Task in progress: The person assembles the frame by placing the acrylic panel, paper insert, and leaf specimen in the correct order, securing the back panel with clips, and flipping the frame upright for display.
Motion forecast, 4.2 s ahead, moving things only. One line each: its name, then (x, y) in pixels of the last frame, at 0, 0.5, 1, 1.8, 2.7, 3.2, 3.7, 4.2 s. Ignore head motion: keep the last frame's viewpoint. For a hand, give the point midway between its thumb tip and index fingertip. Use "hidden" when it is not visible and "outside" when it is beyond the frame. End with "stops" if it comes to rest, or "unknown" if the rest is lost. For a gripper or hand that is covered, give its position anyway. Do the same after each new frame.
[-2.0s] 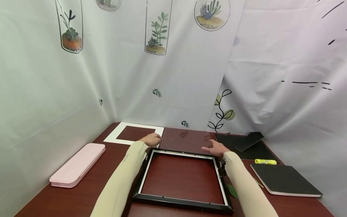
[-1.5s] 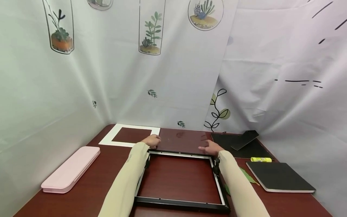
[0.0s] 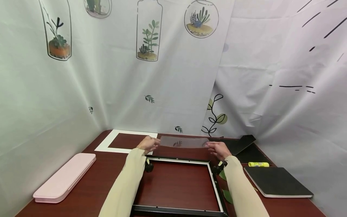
clear acrylic panel: (183, 142) (182, 144) (182, 147) (180, 154) (178, 173) (178, 178) stops
left hand: (156, 143) (154, 144) (152, 144) (145, 148) (143, 166) (141, 174) (139, 176) (137, 179)
right hand: (206, 146) (206, 146) (207, 143) (205, 145) (208, 163) (209, 169) stops

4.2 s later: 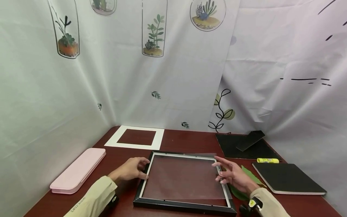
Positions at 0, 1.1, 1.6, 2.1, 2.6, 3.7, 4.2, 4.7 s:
black picture frame: (184, 178) (184, 178) (184, 178) (184, 178) (183, 179) (186, 171) stops
left hand: (145, 173) (145, 174) (145, 175) (145, 175) (145, 175) (151, 168) (137, 153) unknown
right hand: (215, 166) (215, 168) (214, 168) (211, 170) (209, 172) (216, 166) (203, 155) (163, 145)

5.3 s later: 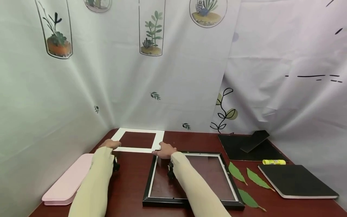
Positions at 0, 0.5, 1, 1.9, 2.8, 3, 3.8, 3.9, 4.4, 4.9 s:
white paper mat insert: (137, 140) (136, 141) (145, 137) (175, 135) (188, 158) (189, 160) (192, 173) (192, 173) (191, 174) (190, 174)
right hand: (153, 149) (153, 146) (168, 134) (202, 133) (213, 156) (215, 160) (220, 174) (220, 173) (219, 173) (216, 172)

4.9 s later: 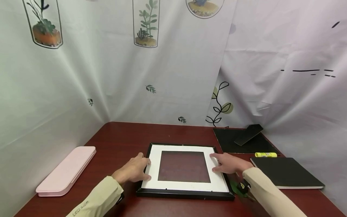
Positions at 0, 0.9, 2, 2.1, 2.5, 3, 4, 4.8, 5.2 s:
clear acrylic panel: (183, 168) (183, 168) (183, 168) (183, 168) (183, 168) (183, 168) (177, 155) stops
white paper mat insert: (183, 166) (184, 167) (184, 167) (184, 167) (183, 167) (183, 167) (177, 155) stops
black picture frame: (183, 168) (183, 168) (183, 168) (183, 168) (183, 168) (183, 168) (177, 156) stops
left hand: (146, 175) (146, 177) (146, 177) (146, 176) (146, 173) (144, 176) (141, 162) stops
right hand: (209, 164) (199, 154) (212, 161) (213, 162) (216, 167) (218, 173) (209, 162) (231, 169) (233, 175)

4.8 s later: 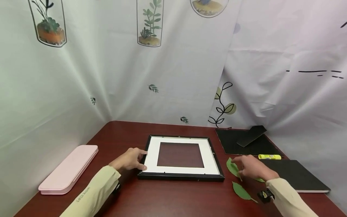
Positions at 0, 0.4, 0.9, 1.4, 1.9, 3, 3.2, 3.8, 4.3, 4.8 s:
green leaf: (233, 168) (231, 169) (230, 165) (213, 157) (192, 155) (173, 147) stops
right hand: (234, 170) (236, 177) (240, 170) (222, 160) (199, 155) (181, 149) (181, 148) (179, 148) (192, 147) (225, 162)

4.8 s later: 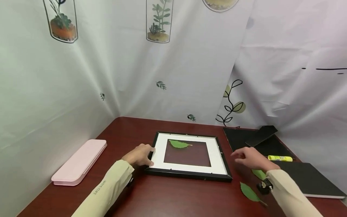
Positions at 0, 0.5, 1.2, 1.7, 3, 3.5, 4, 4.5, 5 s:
green leaf: (260, 174) (260, 174) (260, 173) (246, 163) (206, 160) (193, 157) (181, 155) stops
right hand: (232, 161) (259, 177) (265, 182) (255, 172) (216, 164) (201, 159) (191, 155) (184, 156) (189, 156)

